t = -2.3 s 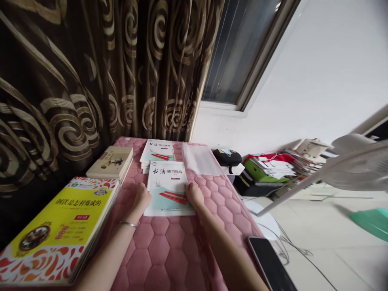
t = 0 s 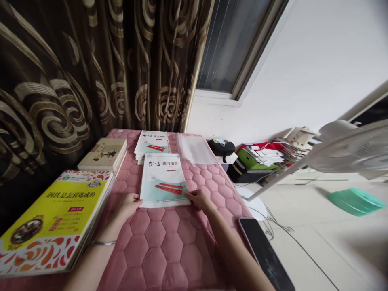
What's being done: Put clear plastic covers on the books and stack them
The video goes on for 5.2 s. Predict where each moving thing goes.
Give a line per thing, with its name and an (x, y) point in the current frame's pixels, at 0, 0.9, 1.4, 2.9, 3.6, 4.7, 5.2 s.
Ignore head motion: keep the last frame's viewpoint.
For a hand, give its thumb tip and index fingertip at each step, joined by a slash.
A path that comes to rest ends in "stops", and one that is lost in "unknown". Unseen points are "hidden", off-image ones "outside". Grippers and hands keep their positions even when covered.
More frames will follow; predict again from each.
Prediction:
left hand: (142, 200)/(142, 201) (140, 201)/(140, 199) (140, 201)/(139, 198) (150, 208)/(154, 203) (138, 207)/(143, 204) (137, 208)/(142, 203) (140, 201)/(143, 199)

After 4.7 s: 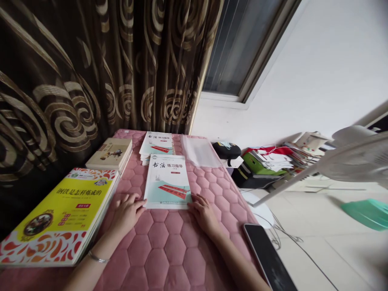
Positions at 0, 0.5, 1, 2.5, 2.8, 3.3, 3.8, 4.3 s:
white and teal calligraphy book in clear cover: (168, 180) (167, 180) (164, 204) (169, 186) stops
left hand: (141, 207)/(146, 202) (144, 200)/(147, 199) (125, 214)/(130, 210) unknown
right hand: (193, 208)/(187, 205) (191, 199)/(188, 196) (182, 225)/(181, 221) (201, 189)/(198, 187) (201, 190)/(197, 189) (176, 204)/(176, 199) (188, 207)/(188, 201) (206, 205)/(199, 202)

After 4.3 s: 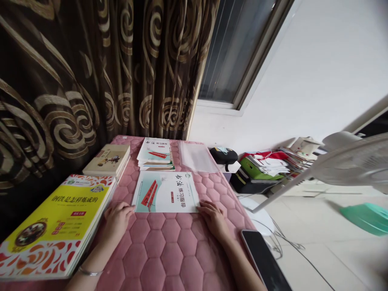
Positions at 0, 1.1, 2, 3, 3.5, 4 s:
white and teal calligraphy book in clear cover: (165, 191) (165, 191) (165, 190) (165, 202) (160, 204) (161, 184)
left hand: (129, 211)/(135, 210) (141, 211)/(141, 204) (130, 210)/(137, 208) (139, 210)/(146, 208) (136, 197)/(138, 193) unknown
right hand: (203, 211)/(196, 209) (179, 212)/(179, 204) (200, 208)/(192, 204) (180, 188)/(181, 189) (180, 192)/(183, 197) (181, 189)/(178, 184)

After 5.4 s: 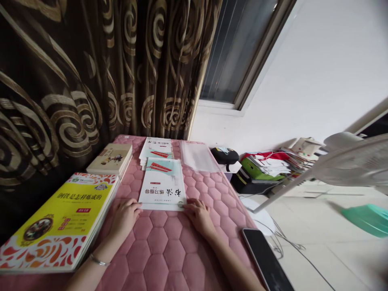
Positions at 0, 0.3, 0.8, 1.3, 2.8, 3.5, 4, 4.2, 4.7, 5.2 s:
white and teal calligraphy book in clear cover: (163, 183) (163, 183) (163, 182) (163, 183) (168, 191) stops
left hand: (138, 209)/(142, 207) (138, 210)/(143, 207) (156, 210)/(160, 208) (137, 209)/(142, 206) (154, 171)/(151, 170) (161, 187)/(165, 190) (159, 213)/(163, 214) (160, 209)/(163, 212) (135, 210)/(138, 212) (141, 212)/(145, 213)
right hand: (186, 209)/(182, 207) (186, 211)/(183, 208) (169, 209)/(170, 203) (188, 209)/(185, 207) (201, 197)/(197, 193) (196, 200)/(192, 195) (173, 208)/(172, 209) (167, 211)/(165, 211) (198, 212)/(195, 213) (189, 213)/(188, 213)

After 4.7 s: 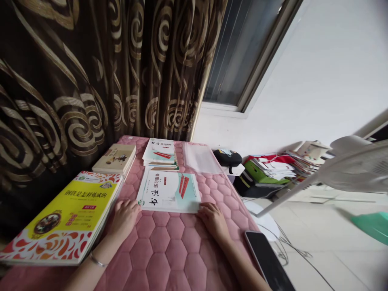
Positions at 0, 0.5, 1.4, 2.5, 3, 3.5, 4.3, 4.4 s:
white and teal calligraphy book in clear cover: (169, 190) (168, 190) (168, 190) (168, 194) (175, 207) stops
left hand: (138, 209)/(141, 211) (144, 211)/(148, 212) (130, 210)/(139, 210) (174, 214)/(177, 216) (147, 206)/(154, 208) (147, 198)/(151, 193) (157, 198)/(156, 188) (153, 197)/(155, 190)
right hand: (200, 213)/(198, 214) (191, 213)/(190, 213) (203, 212)/(199, 212) (172, 178)/(175, 172) (193, 198)/(196, 203) (193, 197)/(193, 197) stops

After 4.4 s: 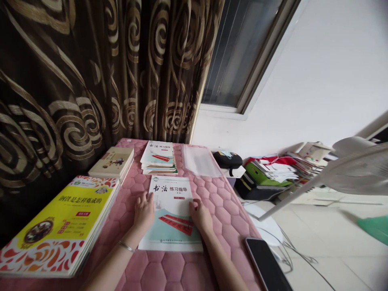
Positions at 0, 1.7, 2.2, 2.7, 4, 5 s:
white and teal calligraphy book in clear cover: (171, 210) (170, 197) (170, 197) (174, 183) (174, 184) (92, 219)
left hand: (150, 202)/(152, 194) (150, 194)/(150, 196) (154, 190)/(151, 189) (150, 188)/(148, 188) (150, 187)/(149, 185) unknown
right hand: (192, 203)/(192, 201) (191, 191)/(194, 197) (192, 186)/(195, 194) (199, 190)/(199, 195) (199, 188)/(200, 193) (129, 197)/(132, 205)

